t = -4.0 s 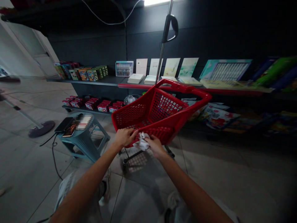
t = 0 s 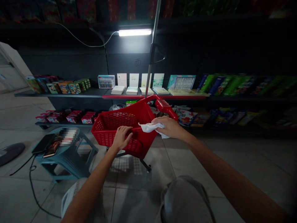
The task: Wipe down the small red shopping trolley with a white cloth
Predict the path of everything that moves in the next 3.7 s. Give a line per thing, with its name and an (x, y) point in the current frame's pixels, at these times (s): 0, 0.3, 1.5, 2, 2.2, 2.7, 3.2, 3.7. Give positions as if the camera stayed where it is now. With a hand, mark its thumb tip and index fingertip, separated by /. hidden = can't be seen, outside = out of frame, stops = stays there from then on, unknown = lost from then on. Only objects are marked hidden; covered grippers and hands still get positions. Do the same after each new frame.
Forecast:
white cloth: (153, 128) (153, 128) (149, 91) (150, 89) (146, 80) (150, 98) (155, 98) (160, 114)
left hand: (132, 134)/(133, 129) (138, 135)/(135, 131) (138, 136)/(133, 134) (134, 133)/(131, 134) stops
right hand: (157, 128)/(152, 125) (151, 127)/(149, 126) (153, 90)/(150, 89) (154, 91)/(154, 88) (149, 82)/(149, 78) (152, 97)/(151, 95) (161, 98)/(159, 98) (168, 113)/(163, 112)

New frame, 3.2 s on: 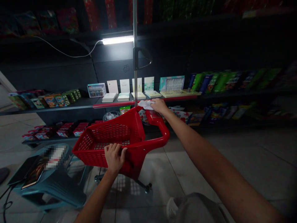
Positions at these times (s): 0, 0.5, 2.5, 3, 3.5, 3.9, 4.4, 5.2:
small red shopping trolley: (118, 142) (118, 140) (128, 136) (127, 137) (126, 136) (126, 137) (124, 139) (127, 138)
white cloth: (146, 105) (152, 123) (148, 154) (143, 165) (142, 157) (141, 147) (163, 141) (154, 142)
left hand: (125, 148)/(123, 149) (126, 146)/(124, 147) (134, 142)/(132, 139) (135, 141)/(133, 137) (135, 143)/(133, 138) (132, 142)/(131, 140) (125, 141)/(126, 145) (117, 139)/(118, 135)
right hand: (152, 104)/(150, 104) (160, 122)/(155, 120) (145, 158)/(149, 154) (136, 166)/(139, 164) unknown

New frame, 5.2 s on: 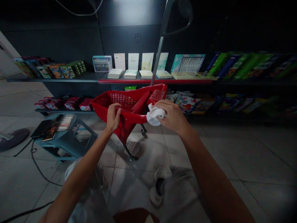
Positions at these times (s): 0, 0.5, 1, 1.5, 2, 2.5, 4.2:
small red shopping trolley: (130, 109) (128, 106) (126, 109) (121, 113) (114, 111) (118, 110) (123, 112)
white cloth: (155, 115) (143, 109) (157, 100) (153, 106) (138, 118) (161, 40) (129, 109)
left hand: (120, 110)/(121, 108) (130, 112)/(127, 116) (108, 108)/(111, 115) (93, 104)/(93, 110) (130, 115)/(129, 116) (119, 116)/(119, 121) (103, 106)/(103, 109)
right hand: (156, 115)/(150, 111) (146, 109)/(139, 104) (158, 96)/(154, 94) (155, 101)/(152, 102) (139, 113)/(138, 113) (159, 40)/(154, 30) (133, 110)/(130, 106)

